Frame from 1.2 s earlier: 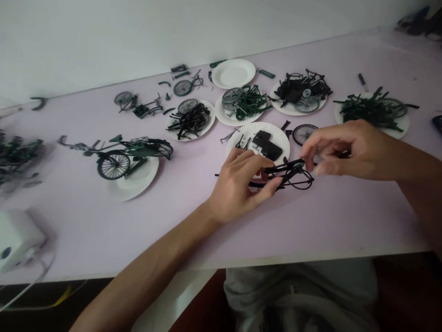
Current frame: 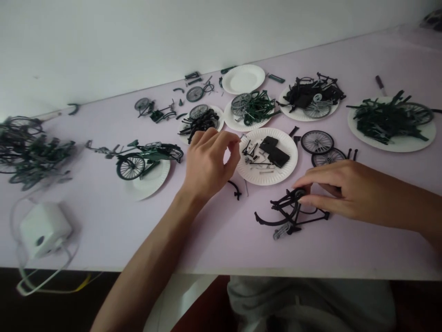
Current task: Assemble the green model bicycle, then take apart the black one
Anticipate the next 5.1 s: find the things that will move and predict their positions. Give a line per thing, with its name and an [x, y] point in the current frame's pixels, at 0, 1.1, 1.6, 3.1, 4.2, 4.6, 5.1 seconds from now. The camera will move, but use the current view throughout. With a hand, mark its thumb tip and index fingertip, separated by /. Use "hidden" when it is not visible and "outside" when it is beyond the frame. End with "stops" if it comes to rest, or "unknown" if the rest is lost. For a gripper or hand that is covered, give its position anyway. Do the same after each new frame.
black model bicycle frame: [292, 211] [298, 216] [294, 206] [292, 192] [294, 191] [292, 190] [294, 187]
left hand: [236, 144]/[238, 148] [299, 219]/[295, 200] [288, 202]/[290, 189] [290, 200]/[291, 189] [286, 197]/[288, 192] [287, 195]/[285, 188] [282, 190]/[290, 195]
right hand: [300, 201]/[289, 190] [307, 204]/[297, 201] [304, 192]/[290, 187] [311, 186]/[306, 185] [304, 195]/[299, 189] [298, 201]/[291, 188] [297, 197]/[299, 186]

